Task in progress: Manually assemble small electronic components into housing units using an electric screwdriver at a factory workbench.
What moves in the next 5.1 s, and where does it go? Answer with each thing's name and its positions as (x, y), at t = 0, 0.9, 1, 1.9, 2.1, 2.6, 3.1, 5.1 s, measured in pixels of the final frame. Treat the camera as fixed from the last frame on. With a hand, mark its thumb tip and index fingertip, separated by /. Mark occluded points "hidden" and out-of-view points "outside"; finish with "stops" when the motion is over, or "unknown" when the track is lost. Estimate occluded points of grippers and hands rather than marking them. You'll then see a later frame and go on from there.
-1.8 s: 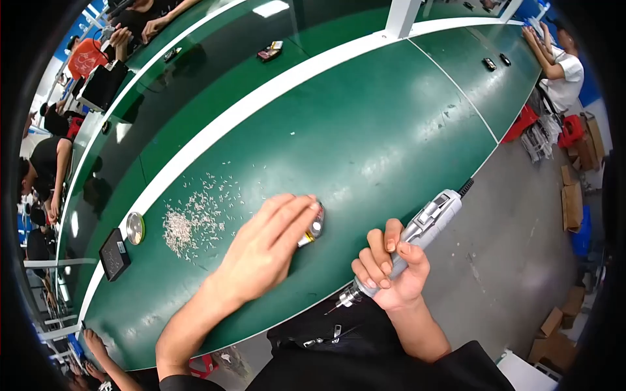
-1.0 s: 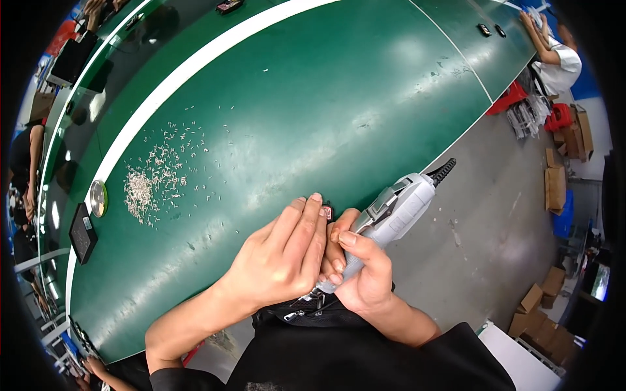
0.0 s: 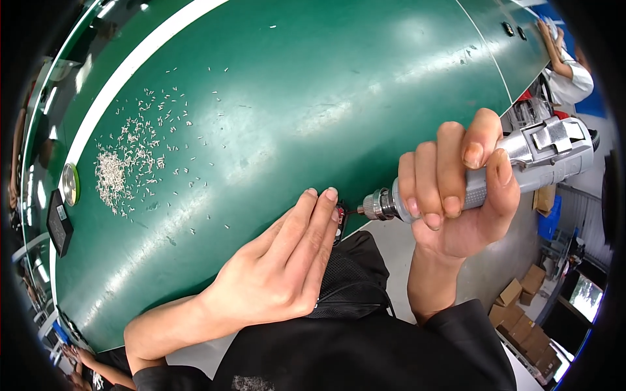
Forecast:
grey electric screwdriver: (484, 179) (497, 208) (487, 174) (520, 196) (515, 187) (509, 227) (419, 163) (408, 310)
small black electronic housing unit: (339, 220) (360, 221) (350, 200) (329, 202) (330, 198) (268, 223) (67, 282) (67, 282)
left hand: (308, 241)/(324, 213) (338, 253)/(352, 216) (322, 236)/(330, 208) (307, 233)/(319, 208) (311, 233)/(324, 207) (242, 265)/(237, 242) (98, 201)/(89, 190) (255, 318)/(266, 311)
right hand: (509, 156)/(477, 164) (459, 223)/(452, 202) (431, 194)/(431, 179) (383, 213)/(398, 207) (395, 200)/(412, 201) (541, 213)/(517, 211) (435, 128)/(424, 137) (519, 275)/(485, 298)

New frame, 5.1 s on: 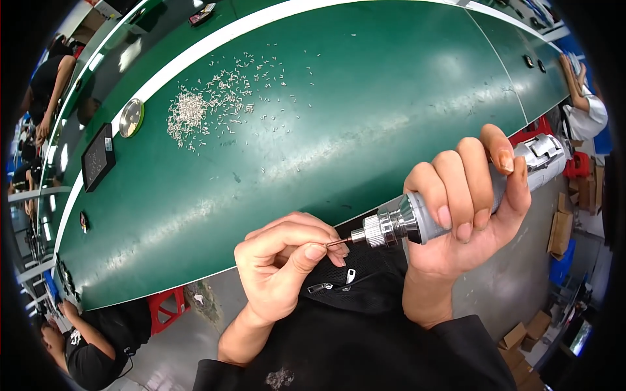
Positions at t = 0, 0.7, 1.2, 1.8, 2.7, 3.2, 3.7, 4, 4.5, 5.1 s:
grey electric screwdriver: (465, 198) (455, 172) (445, 162) (440, 167) (437, 204) (473, 184) (515, 142) (499, 137) (495, 137) (509, 135)
small black electronic housing unit: (202, 14) (202, 14) (181, 23) (269, 37) (404, 171) (400, 173) (394, 186) stops
left hand: (322, 244)/(332, 240) (295, 210)/(300, 186) (189, 40)/(172, 32) (266, 61)/(271, 32) (381, 195)/(391, 170) (366, 196)/(381, 164) (361, 207)/(375, 180) (359, 205)/(379, 179) (360, 202)/(379, 177) (367, 202)/(377, 179)
right hand: (526, 163)/(509, 167) (498, 141)/(484, 146) (458, 144)/(448, 153) (446, 149)/(436, 157) (435, 192)/(426, 199) (464, 181)/(454, 186) (521, 130)/(499, 133) (506, 123)/(486, 126) (505, 125)/(485, 129) (464, 131)/(464, 140)

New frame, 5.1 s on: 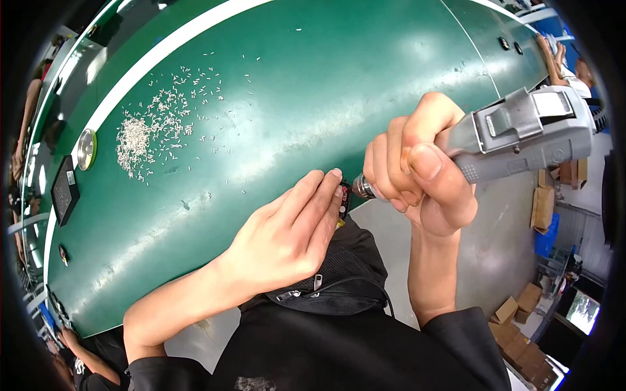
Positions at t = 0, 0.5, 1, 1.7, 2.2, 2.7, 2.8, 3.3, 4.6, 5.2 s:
grey electric screwdriver: (479, 147) (462, 164) (410, 142) (418, 149) (419, 151) (415, 192) (415, 232) (415, 247) (400, 159) (405, 148)
small black electronic housing unit: (343, 201) (205, 232) (86, 266) stops
left hand: (319, 216)/(326, 192) (189, 255)/(183, 229) (89, 223)/(72, 211) (117, 131)/(115, 129) (113, 147)/(112, 137) (211, 236)/(210, 235) (239, 259)/(244, 259) (262, 279)/(288, 281) (181, 30)/(177, 20) outside
right hand: (416, 146)/(418, 154) (503, 163)/(481, 163) (421, 114)/(411, 119) (422, 128)/(414, 133) (426, 129)/(417, 133) (448, 164)/(429, 168) (481, 201)/(457, 206) (493, 214)/(471, 223) (405, 145)/(398, 152) (387, 148)/(385, 152)

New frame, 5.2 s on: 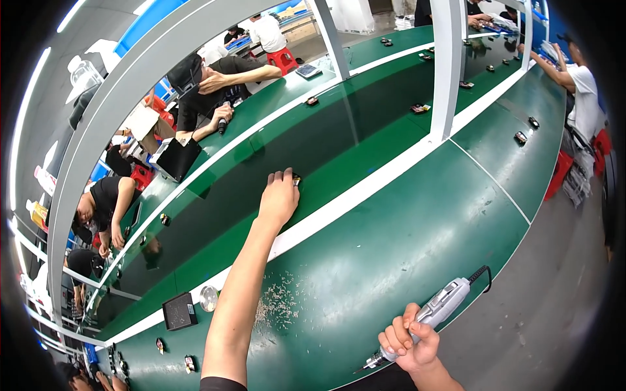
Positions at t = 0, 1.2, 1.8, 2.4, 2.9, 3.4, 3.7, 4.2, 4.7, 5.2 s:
grey electric screwdriver: (425, 320) (420, 358) (427, 352) (448, 319) (435, 320) (437, 323) (441, 327) (441, 346) (433, 302) (438, 302)
small black electronic housing unit: (295, 180) (384, 342) (393, 344) (390, 345) (390, 344) (392, 347) (393, 348) (389, 353) (190, 346) (190, 346)
left hand: (294, 188)/(288, 169) (371, 343)/(379, 327) (380, 355)/(387, 339) (378, 358)/(386, 342) (381, 357)/(386, 342) (376, 360)/(386, 342) (376, 360)/(386, 343) (374, 363)/(383, 347) (229, 362)/(210, 347) (262, 339)/(261, 334)
right hand: (414, 322)/(412, 325) (405, 363)/(403, 366) (407, 363)/(404, 363) (467, 305)/(444, 315) (444, 315)/(431, 319) (428, 318)/(422, 321) (401, 337)/(409, 331) (423, 362)/(423, 351) (451, 276)/(437, 280) (452, 284)/(441, 280)

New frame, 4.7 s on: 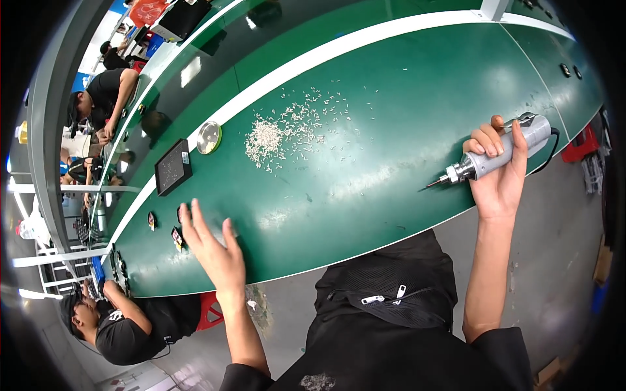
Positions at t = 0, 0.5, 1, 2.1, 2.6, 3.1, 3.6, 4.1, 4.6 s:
grey electric screwdriver: (497, 152) (500, 157) (507, 165) (509, 247) (507, 243) (500, 231) (514, 206) (505, 174) (505, 168)
left hand: (228, 222)/(205, 199) (273, 183)/(273, 174) (286, 197)/(286, 198) (387, 261)/(395, 281) (395, 259)/(398, 282) (405, 256)/(401, 261) (349, 212)/(363, 201) (365, 30)/(356, 13) (358, 14)/outside
right hand: (520, 126)/(505, 125) (517, 139)/(506, 131) (521, 151)/(513, 146) (566, 246)/(547, 246) (562, 239)/(544, 240) (555, 216)/(535, 221) (550, 186)/(541, 193) (507, 164)/(499, 170) (501, 168)/(493, 172)

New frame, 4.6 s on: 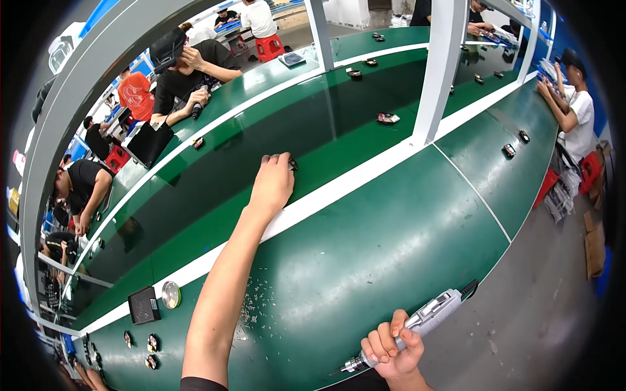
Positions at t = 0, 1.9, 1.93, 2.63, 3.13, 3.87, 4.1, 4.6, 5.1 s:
grey electric screwdriver: (411, 327) (402, 373) (411, 374) (391, 344) (373, 360) (405, 335) stops
small black electronic housing unit: (292, 164) (345, 362) (349, 364) (350, 363) (352, 361) (162, 352) stops
left hand: (289, 173)/(287, 155) (332, 374)/(339, 358) (334, 374)/(339, 359) (333, 372)/(338, 360) (338, 376)/(341, 358) (176, 364)/(165, 347) (201, 347)/(195, 334) (211, 328)/(211, 323) (228, 358)/(228, 360)
right hand: (406, 328)/(398, 334) (408, 375)/(398, 377) (421, 375)/(410, 377) (413, 333)/(394, 338) (362, 361)/(367, 358) (420, 331)/(418, 330) (418, 322)/(414, 327) stops

